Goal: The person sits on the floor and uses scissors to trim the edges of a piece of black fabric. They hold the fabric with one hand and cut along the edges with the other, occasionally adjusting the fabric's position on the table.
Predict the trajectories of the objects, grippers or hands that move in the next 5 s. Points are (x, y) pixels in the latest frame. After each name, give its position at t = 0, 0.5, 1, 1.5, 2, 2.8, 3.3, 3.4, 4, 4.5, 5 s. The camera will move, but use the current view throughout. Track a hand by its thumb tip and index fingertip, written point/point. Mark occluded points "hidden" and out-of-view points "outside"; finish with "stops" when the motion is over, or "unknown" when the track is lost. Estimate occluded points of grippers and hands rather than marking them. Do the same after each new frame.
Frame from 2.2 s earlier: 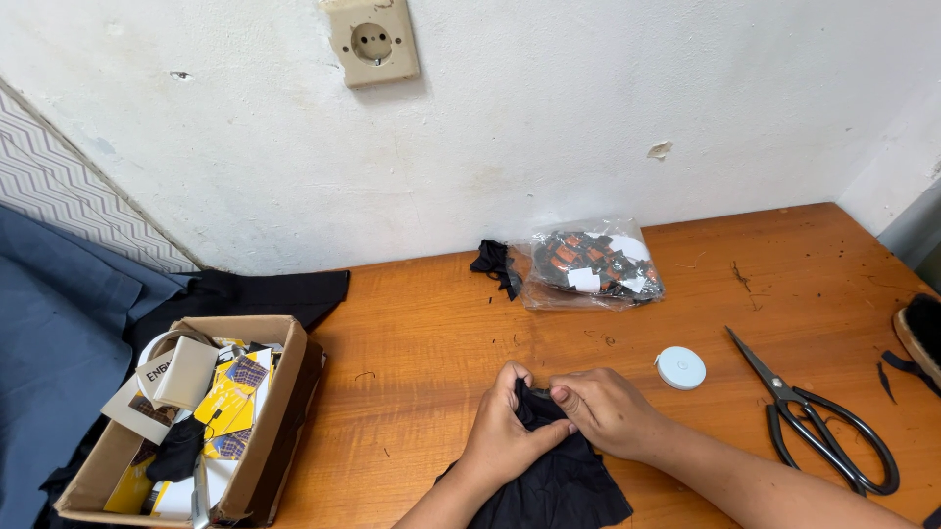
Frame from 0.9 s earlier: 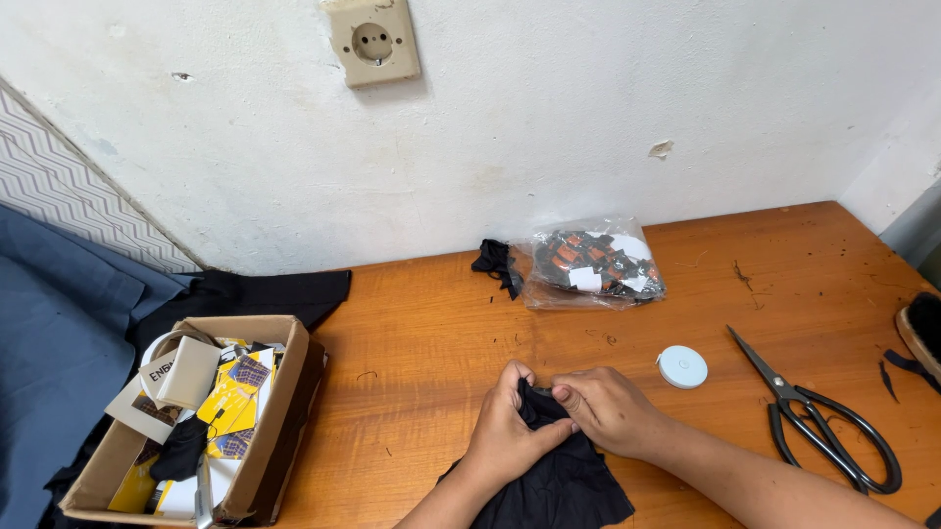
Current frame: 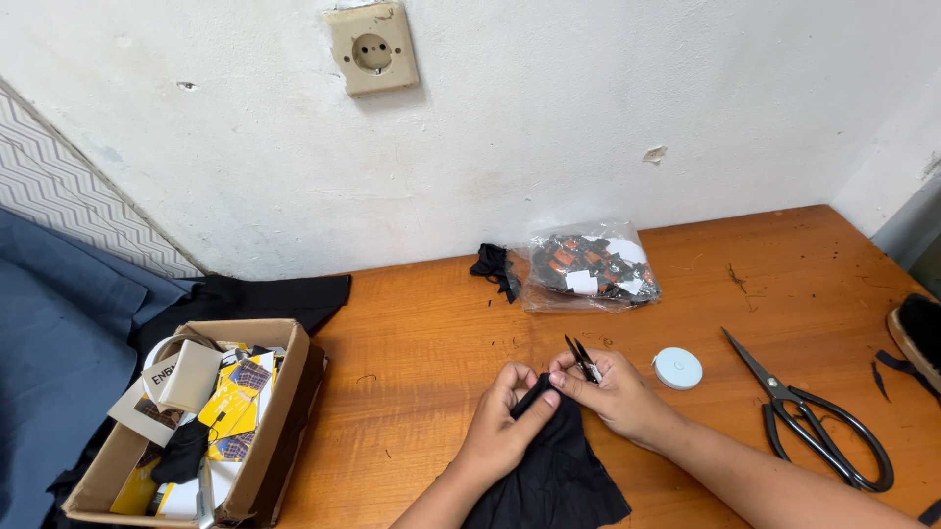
small black and white thread snips: (585, 363) (582, 365) (563, 363) (556, 381) (549, 384) stops
left hand: (553, 395)/(532, 396) (522, 371)/(520, 392) (550, 390)/(524, 383) (545, 386)/(520, 386) (545, 390)/(512, 390) (548, 393)/(522, 389) (550, 394)/(514, 391) (554, 396)/(518, 393) (553, 398)/(524, 392) (554, 398)/(524, 391) (554, 398)/(517, 394)
right hand: (552, 377)/(553, 382) (550, 379)/(552, 386) (567, 354)/(559, 380) (559, 374)/(568, 403) (554, 383)/(570, 407) (554, 383)/(576, 407) (557, 379)/(574, 405) (556, 382)/(567, 410) stops

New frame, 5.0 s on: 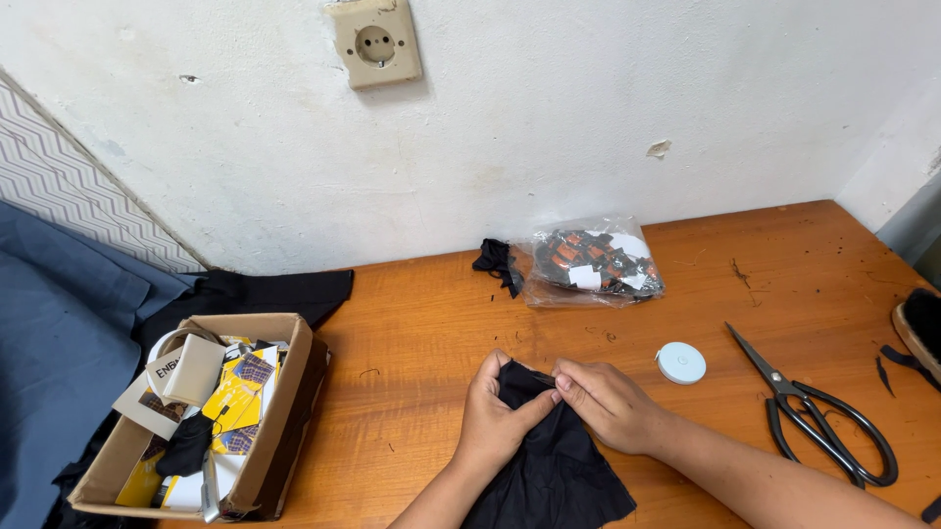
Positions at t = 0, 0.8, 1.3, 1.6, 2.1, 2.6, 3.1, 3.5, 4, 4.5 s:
small black and white thread snips: (551, 378) (552, 380) (553, 380) (552, 379) (563, 362) (571, 382) (566, 394) (567, 397) stops
left hand: (558, 391)/(521, 387) (562, 397)/(523, 390) (563, 398)/(525, 390) (564, 399)/(526, 394) (572, 406)/(532, 383) (531, 371)/(528, 386) (542, 377)/(524, 387) (529, 374)/(526, 382) stops
right hand: (559, 379)/(572, 404) (559, 379)/(579, 403) (560, 378)/(578, 403) (558, 379)/(573, 403) (570, 353)/(561, 385) (564, 355)/(546, 381) (559, 372)/(567, 405) stops

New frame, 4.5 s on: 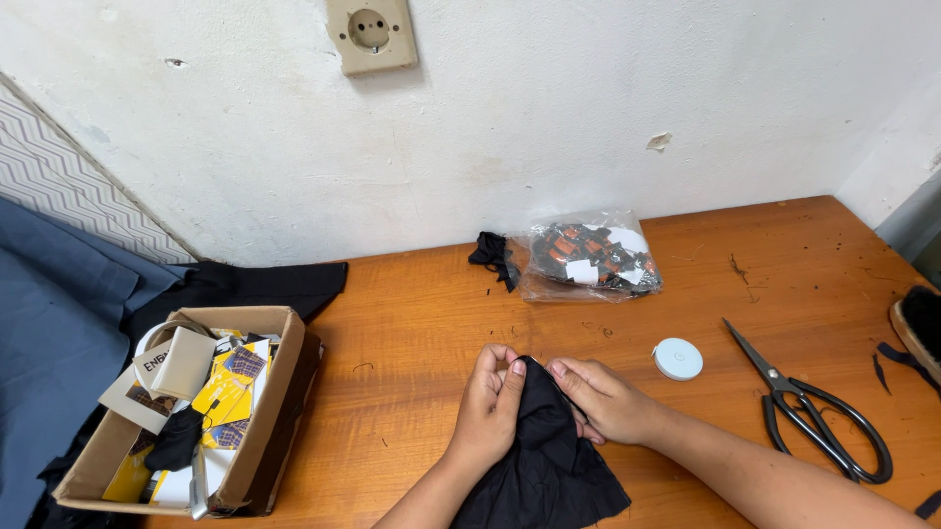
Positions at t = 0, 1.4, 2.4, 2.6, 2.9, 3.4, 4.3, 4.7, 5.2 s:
black fabric piece: (543, 456) (543, 458) (539, 458) (509, 450) (468, 394) (506, 403) (484, 394) (475, 400) (416, 395)
small black and white thread snips: (565, 397) (565, 394) (574, 363) (570, 385) (594, 346) (632, 324) (590, 355) (580, 357) (581, 360)
left hand: (523, 364)/(518, 370) (531, 371)/(528, 379) (521, 362)/(518, 370) (467, 338)/(466, 337) (349, 311)/(352, 315) (357, 311)/(363, 314) (525, 434)/(488, 347) (537, 418)/(517, 349) (492, 370)/(426, 330)
right hand: (552, 368)/(564, 406) (552, 367)/(561, 405) (584, 343)/(572, 376) (534, 431)/(566, 394) (559, 367)/(592, 362) (599, 364)/(628, 345) (567, 400)/(581, 361) (561, 382)/(587, 361) (556, 377)/(579, 362)

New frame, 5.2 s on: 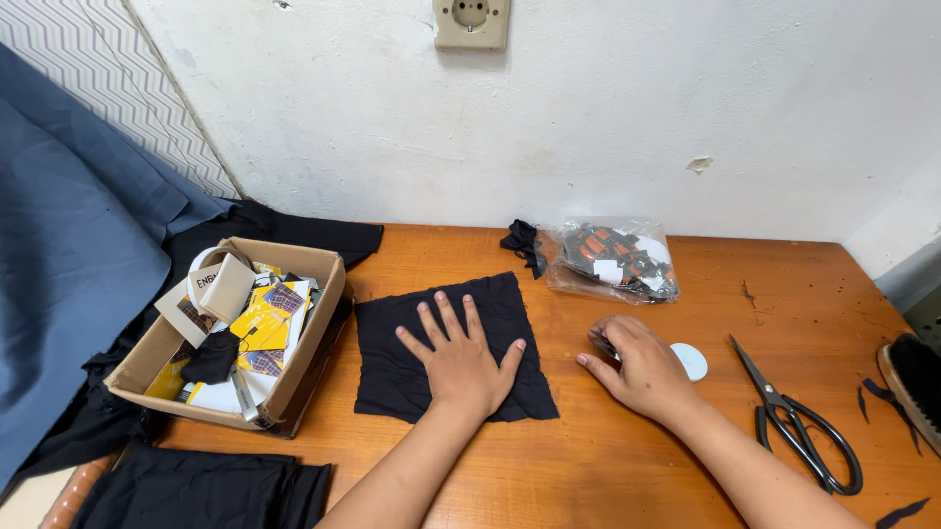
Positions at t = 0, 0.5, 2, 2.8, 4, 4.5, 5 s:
black fabric piece: (448, 353) (454, 349) (463, 344) (525, 474) (538, 485) (550, 493) (553, 495)
small black and white thread snips: (604, 345) (609, 351) (597, 379) outside outside outside outside
left hand: (522, 341)/(464, 296) (570, 402)/(544, 323) (558, 408)/(559, 382) unknown
right hand: (580, 357)/(601, 348) (579, 355)/(606, 365) (582, 352)/(585, 386) outside outside outside outside

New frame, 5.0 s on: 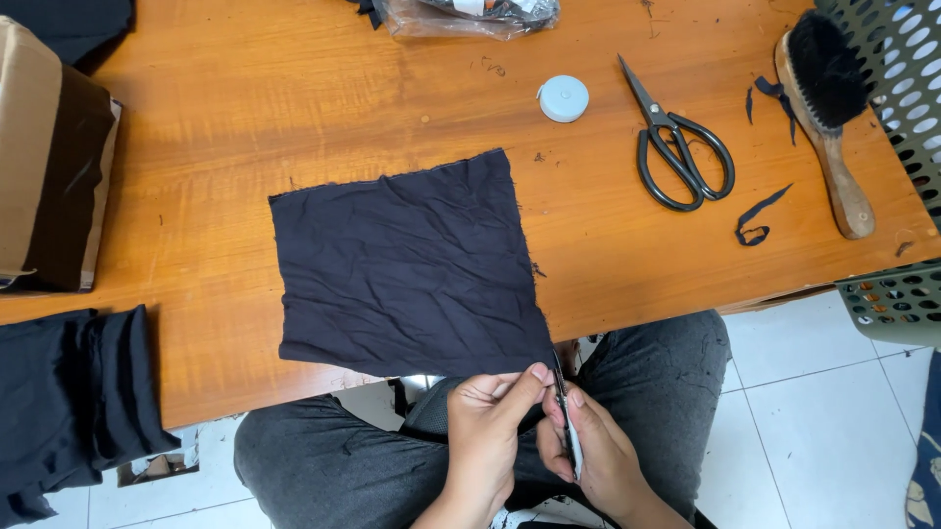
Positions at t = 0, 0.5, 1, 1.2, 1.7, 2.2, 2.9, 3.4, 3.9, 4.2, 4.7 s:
left hand: (541, 369)/(549, 373) (540, 369)/(549, 375) (539, 373)/(547, 375) (543, 372)/(553, 405) (540, 376)/(547, 395) (547, 369)/(554, 412) stops

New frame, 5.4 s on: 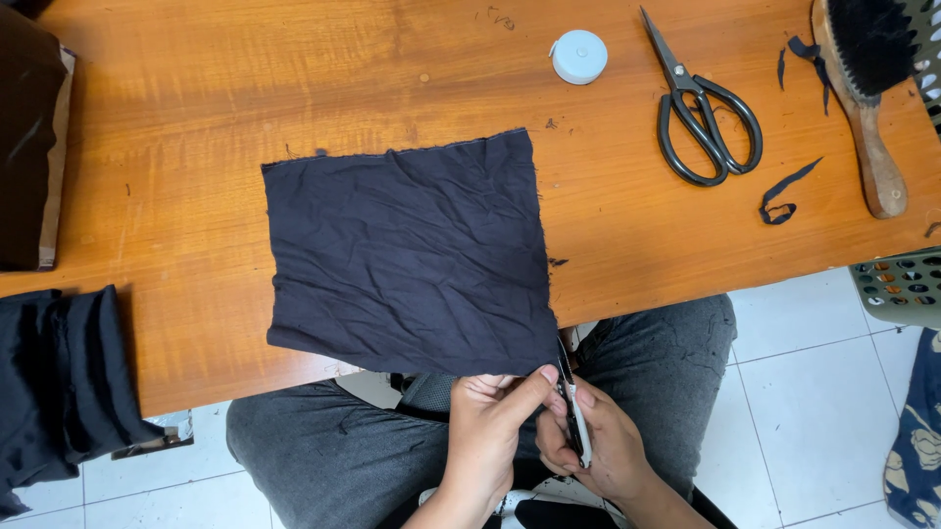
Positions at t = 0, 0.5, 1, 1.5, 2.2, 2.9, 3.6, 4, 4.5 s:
left hand: (553, 369)/(556, 392) (555, 371)/(557, 403) (555, 371)/(556, 396) (555, 371)/(557, 401) (556, 375)/(557, 393) (554, 378)/(568, 367) (547, 370)/(556, 407) (549, 374)/(555, 402) (548, 378)/(553, 396)
right hand: (579, 385)/(553, 420) (580, 385)/(552, 438) (577, 382)/(555, 436) (576, 383)/(556, 430) (575, 382)/(555, 432) (574, 383)/(553, 434) (576, 384)/(554, 431) (576, 385)/(554, 434) (577, 383)/(556, 439)

